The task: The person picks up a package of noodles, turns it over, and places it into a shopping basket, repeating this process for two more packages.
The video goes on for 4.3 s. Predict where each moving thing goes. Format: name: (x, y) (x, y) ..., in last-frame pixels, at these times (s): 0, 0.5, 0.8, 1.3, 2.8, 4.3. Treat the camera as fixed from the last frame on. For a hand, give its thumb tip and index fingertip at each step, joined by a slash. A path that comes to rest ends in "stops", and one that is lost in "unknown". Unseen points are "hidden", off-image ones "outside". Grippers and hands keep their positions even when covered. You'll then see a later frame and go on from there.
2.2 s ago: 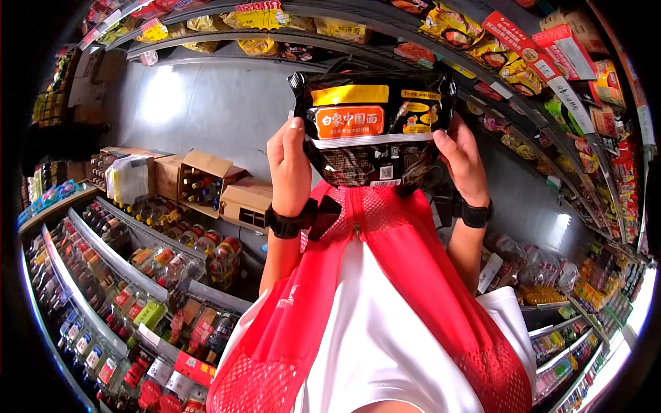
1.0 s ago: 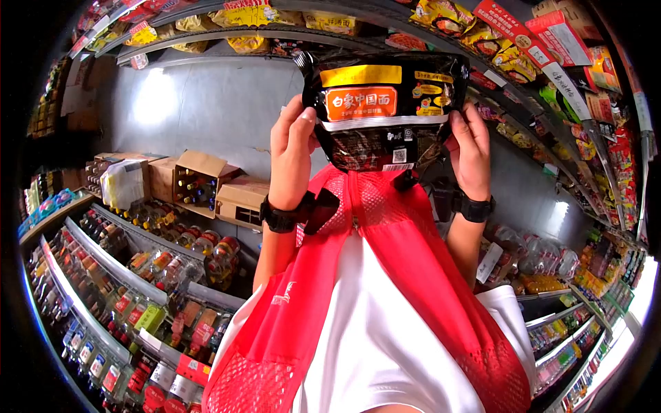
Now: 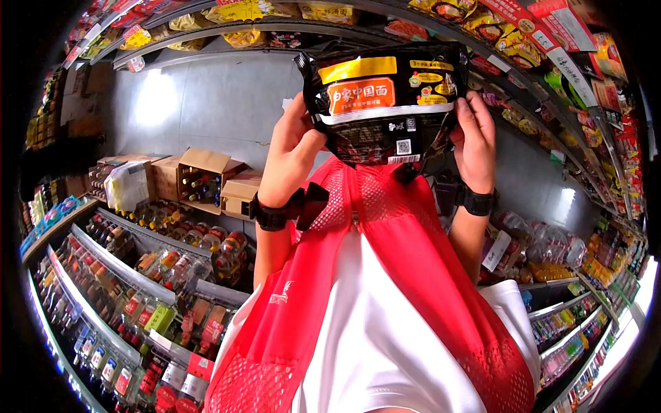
black instant noodle packet: (382, 104) (387, 103) (393, 96) (387, 85) (374, 105) (386, 104)
left hand: (321, 131)/(323, 89) (336, 144)/(327, 84) (336, 132)/(328, 88) (310, 109)/(313, 109) (320, 108)/(333, 107) (305, 156)/(308, 155)
right hand: (461, 105)/(456, 90) (464, 100)/(461, 85) (467, 99)/(462, 87) (454, 96)/(451, 103) (428, 121)/(433, 114) (402, 108)/(400, 101)

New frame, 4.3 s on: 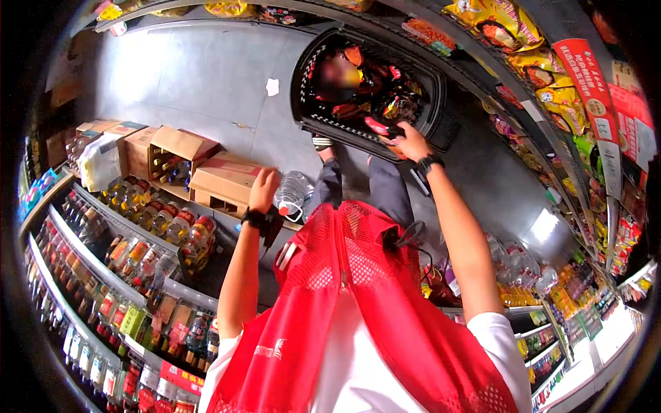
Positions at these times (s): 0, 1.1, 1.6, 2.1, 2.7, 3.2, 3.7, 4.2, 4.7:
black instant noodle packet: (380, 128) (357, 126) (357, 126) hidden hidden hidden hidden hidden hidden
left hand: (273, 177)/(276, 174) (287, 215)/(290, 211) (228, 156)/(238, 147) (401, 314)/(454, 274) (282, 374)/(304, 349) (329, 382)/(342, 365) (330, 390)/(342, 384) (377, 400)/(387, 385) (446, 394)/(494, 378)

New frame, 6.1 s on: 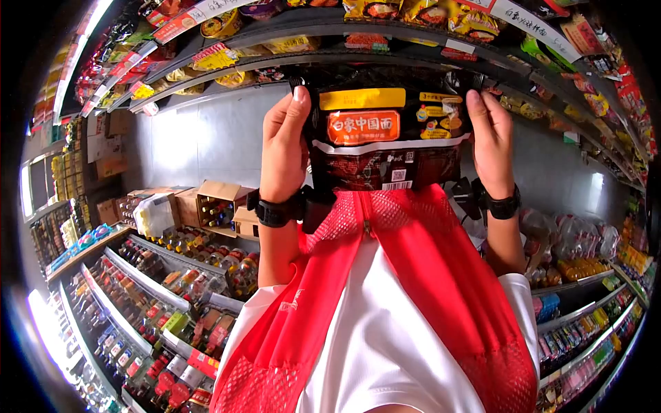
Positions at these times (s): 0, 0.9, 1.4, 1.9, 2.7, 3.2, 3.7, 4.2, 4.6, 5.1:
black instant noodle packet: (388, 132) (360, 127) (386, 100) (396, 88) (360, 85) (354, 89) (360, 88) (336, 81) (273, 69) (204, 60)
left hand: (299, 87)/(319, 103) (249, 102)/(292, 85) (287, 108)/(307, 104) (337, 134)/(319, 90) (283, 114)/(295, 114) (281, 118)/(297, 125) (295, 130)/(291, 110) (263, 114)/(276, 120) (208, 112)/(221, 118) (153, 105)/(163, 109)
right hand: (470, 95)/(474, 115) (452, 108)/(434, 92) (472, 97)/(468, 73) (468, 127)/(477, 88) (445, 105)/(441, 71) (451, 96)/(440, 59) (457, 102)/(437, 82) (453, 92)/(431, 79) (401, 63)/(388, 94) (330, 32)/(323, 31)

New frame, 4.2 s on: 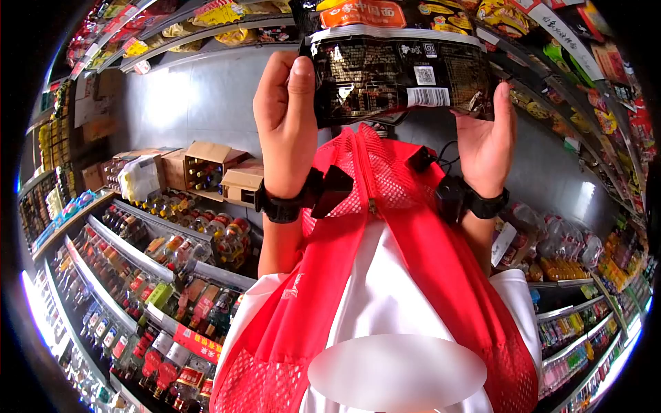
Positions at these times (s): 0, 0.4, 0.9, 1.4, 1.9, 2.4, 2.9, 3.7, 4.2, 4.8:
black instant noodle packet: (396, 43) (326, 13) outside (134, 25) (117, 44) (138, 29) (134, 50) (145, 61) (266, 35) (298, 31)
left hand: (302, 64)/(315, 74) (226, 55)/(241, 64) (153, 45)/(166, 50) (105, 65)/(118, 63) (113, 63)/(131, 53) (120, 54)/(144, 52) (126, 56)/(137, 90) (142, 60)/(158, 80) (162, 54)/(182, 57) (227, 40)/(250, 51)
right hand: (510, 87)/(486, 67) (476, 45)/(450, 71) outside outside outside (338, 16)/outside (316, 72)/(284, 3) (296, 63)/(262, 9) (450, 82)/(438, 31) (444, 79)/(430, 38)

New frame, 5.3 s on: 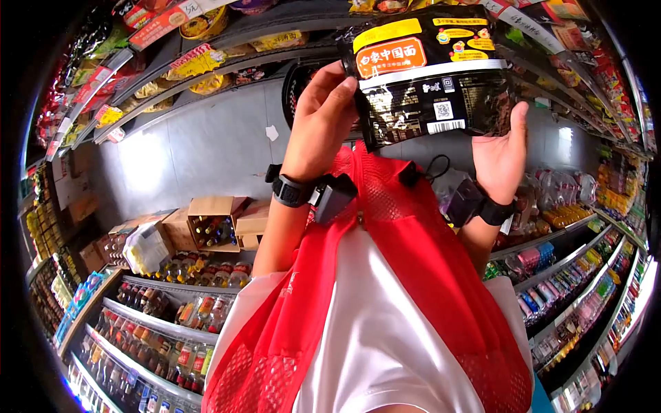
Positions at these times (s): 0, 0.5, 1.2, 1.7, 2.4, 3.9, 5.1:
black instant noodle packet: (429, 76) (427, 76) (398, 96) (387, 122) (339, 102) (339, 102) hidden
black instant noodle packet: hidden outside outside hidden hidden outside (371, 120)
left hand: (349, 80)/(359, 67) (397, 63)/(400, 49) (351, 81)/(350, 73) (326, 131)/(335, 123) (295, 178)/(293, 177) (276, 169)/(280, 160) (342, 145)/(325, 131)
right hand: (526, 107)/(502, 82) (520, 106)/(505, 100) (459, 103)/(463, 111) (386, 118)/(391, 118) (343, 115)/(344, 114) unknown

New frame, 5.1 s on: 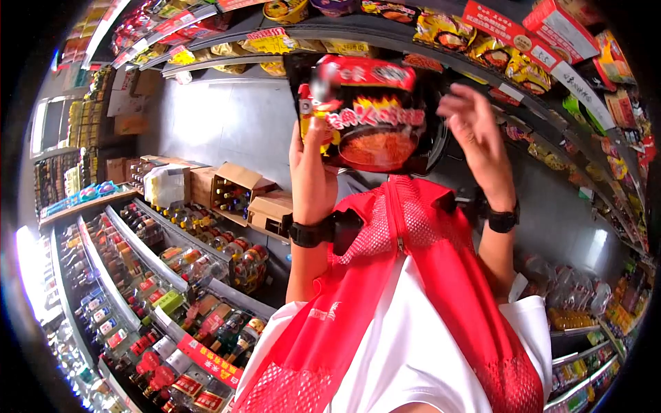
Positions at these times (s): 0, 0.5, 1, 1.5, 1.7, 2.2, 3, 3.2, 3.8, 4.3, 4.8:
black instant noodle packet: (366, 114) (403, 107) (412, 101) (429, 101) (426, 100) (425, 101) (412, 110) (410, 111) (418, 114) (431, 100) (421, 110)
left hand: (331, 128)/(324, 114) (357, 132)/(365, 112) (355, 131)/(377, 119) (352, 128)/(355, 118) (353, 139)/(345, 115) (357, 138)/(353, 118) (335, 113)/(350, 99) (329, 116)/(347, 104) (358, 115)/(368, 133) (378, 122)/(358, 94) (432, 167)/(396, 95)
right hand: (458, 113)/(453, 93) (470, 118)/(469, 117) (488, 108)/(484, 112) (508, 110)/(500, 109) (506, 107)/(498, 106) (505, 106)/(499, 102) (499, 108)/(492, 97) (497, 108)/(490, 95) (502, 109)/(498, 102) (508, 108)/(502, 103) (434, 131)/(432, 115)

